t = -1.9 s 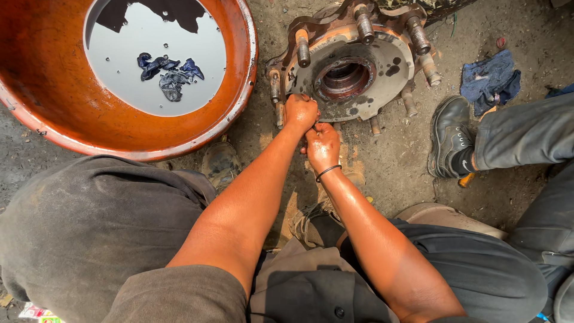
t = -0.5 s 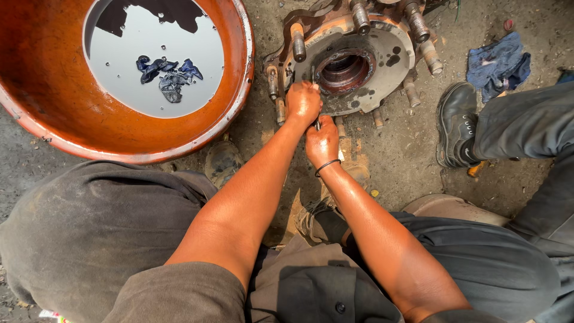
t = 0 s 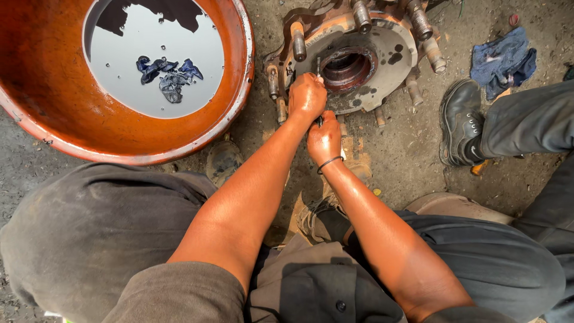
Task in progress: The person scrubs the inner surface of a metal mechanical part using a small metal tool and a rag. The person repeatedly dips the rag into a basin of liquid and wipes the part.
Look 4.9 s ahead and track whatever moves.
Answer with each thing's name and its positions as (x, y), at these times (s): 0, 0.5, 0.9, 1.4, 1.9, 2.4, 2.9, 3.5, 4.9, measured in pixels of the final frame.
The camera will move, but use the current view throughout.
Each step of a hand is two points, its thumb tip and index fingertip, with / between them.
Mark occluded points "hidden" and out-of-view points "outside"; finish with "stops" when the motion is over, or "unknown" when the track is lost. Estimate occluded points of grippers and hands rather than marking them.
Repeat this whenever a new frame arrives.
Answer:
black-handled screwdriver: (319, 93) (313, 108) (319, 92) (314, 99) (312, 105) (313, 114) (314, 110) (318, 122) (367, 108)
left hand: (318, 80)/(315, 87) (313, 85)/(312, 93) (318, 81)/(315, 89) (314, 87)/(313, 98) (311, 93)/(311, 103) (313, 90)/(310, 105) (314, 86)/(317, 95) (318, 101)/(313, 96) (360, 69)/(355, 57)
right hand: (312, 124)/(314, 121) (309, 128)/(308, 127) (314, 125)/(316, 123) (311, 128)/(314, 128) (308, 131)/(312, 131) (309, 126)/(309, 130) (320, 108)/(313, 120) (322, 116)/(318, 127) (348, 118)/(353, 130)

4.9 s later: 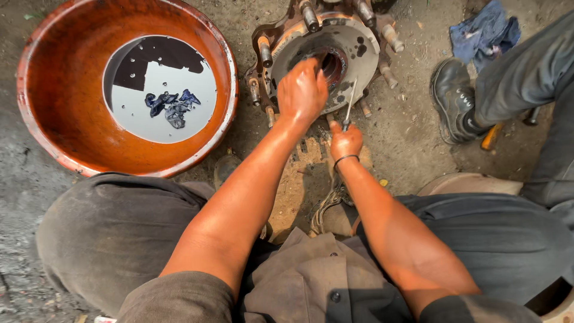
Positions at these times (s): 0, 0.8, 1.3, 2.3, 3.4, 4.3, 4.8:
metal wheel hub with studs: (321, 59) (328, 68) (316, 72) (316, 78) (321, 89) (338, 95) (328, 86)
black-handled screwdriver: (350, 108) (421, 81) (417, 35) (392, 92) (416, 89) (416, 129) (426, 98)
left hand: (319, 74)/(314, 64) (390, 18)/(370, 5) (332, 31)/(322, 5) (324, 47)/(312, 20) (340, 108)/(287, 83) (353, 98)/(323, 60) (326, 58)/(293, 1)
right hand: (333, 120)/(341, 131) (397, 74)/(390, 83) (390, 46)/(388, 51) (370, 98)/(368, 101) (390, 92)/(388, 95) (395, 123)/(387, 128) (408, 104)/(389, 108)

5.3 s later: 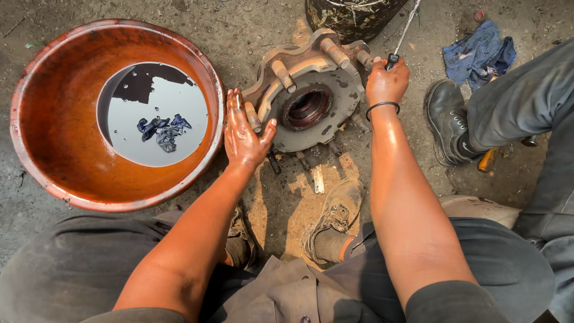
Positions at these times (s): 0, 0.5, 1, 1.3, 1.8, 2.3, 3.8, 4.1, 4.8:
black-handled screwdriver: (401, 40) (349, 112) (311, 117) (315, 120) (315, 114) (314, 113) (331, 120) (333, 110) (321, 112)
left hand: (274, 122)/(235, 91) (275, 111)/(251, 77) (308, 132)/(305, 106) (324, 142)/(307, 101) (337, 143)/(313, 100) (336, 145)/(312, 102) (330, 135)/(318, 94) (324, 137)/(316, 93) (331, 136)/(317, 94)
right hand: (379, 56)/(382, 63) (339, 129)/(352, 126) (312, 126)/(312, 107) (311, 124)/(318, 112) (312, 119)/(320, 113) (310, 117)/(319, 112) (333, 110)/(334, 118) (340, 114)/(344, 108) (319, 114)/(324, 105)

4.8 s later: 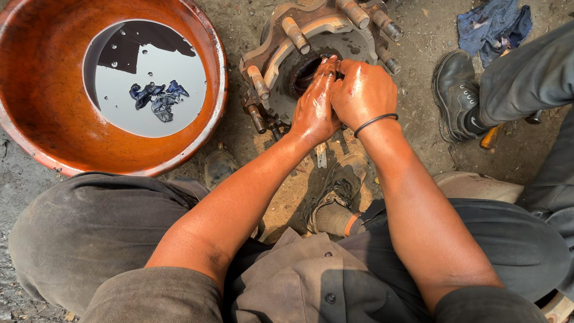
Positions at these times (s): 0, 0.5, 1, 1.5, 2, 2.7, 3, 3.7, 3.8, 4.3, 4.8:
black-handled screwdriver: (339, 75) (337, 70) (333, 73) (338, 75) (332, 76) (344, 65) (332, 74) (323, 81) (323, 79) (328, 74) (321, 81)
left hand: (343, 104)/(332, 58) (346, 101)/(330, 56) (348, 102)/(340, 69) (349, 102)/(329, 60) (343, 104)/(320, 63) (353, 99)/(331, 53) (352, 106)/(323, 63) (342, 102)/(318, 68) (343, 98)/(323, 68) (336, 91)/(319, 63) (334, 86)/(321, 70)
right hand: (338, 78)/(342, 69) (336, 79)/(338, 66) (329, 77)/(335, 69) (335, 73)/(337, 67) (329, 80)/(333, 70) (343, 76)/(344, 64) (332, 78)/(334, 70) (324, 85)/(325, 75) (326, 81)/(326, 74) (330, 76)/(328, 71) (323, 78)/(324, 73)

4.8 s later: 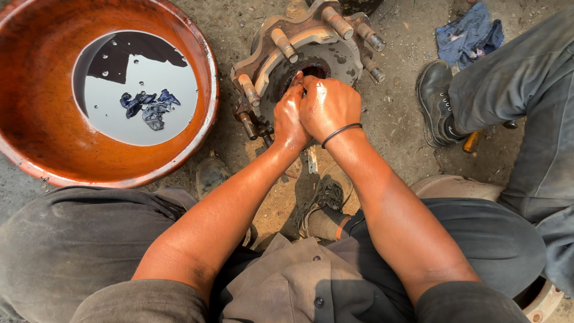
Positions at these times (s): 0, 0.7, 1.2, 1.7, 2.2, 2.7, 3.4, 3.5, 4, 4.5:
left hand: (318, 96)/(305, 80) (322, 104)/(312, 92) (321, 103)/(304, 80) (320, 99)/(306, 83) (319, 99)/(298, 76) (320, 105)/(308, 88) (318, 100)/(303, 80) (318, 102)/(309, 87) (318, 98)/(307, 88) (311, 102)/(302, 94)
right hand: (306, 89)/(307, 84) (308, 90)/(308, 81) (306, 92)/(306, 83) (306, 92)/(307, 86) (304, 91)/(305, 86) (302, 87)/(306, 83) (304, 92)/(304, 84) (302, 91)/(304, 85) (296, 88)/(302, 85) (294, 94)/(297, 88)

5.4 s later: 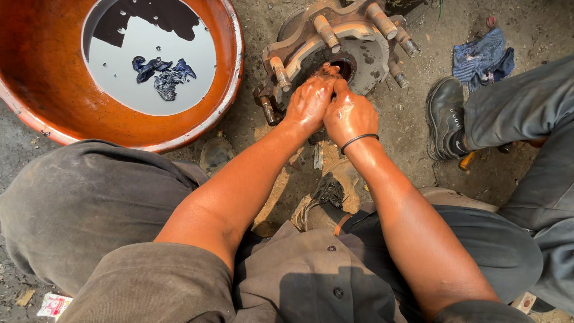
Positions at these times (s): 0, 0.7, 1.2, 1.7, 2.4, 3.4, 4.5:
black-handled screwdriver: hidden (333, 91) (342, 90) (336, 99) (339, 100) (349, 91) (320, 118)
left hand: (331, 99)/(333, 86) (331, 100)/(324, 72) (341, 92)/(343, 76) (328, 100)/(327, 88) (336, 100)/(333, 92) (340, 98)/(343, 86) (315, 127)/(314, 110)
right hand: (334, 96)/(336, 89) (334, 97)/(337, 89) (344, 93)/(349, 88) (332, 103)/(338, 97) (339, 103)/(343, 93) (344, 96)/(350, 85) (319, 129)/(327, 124)

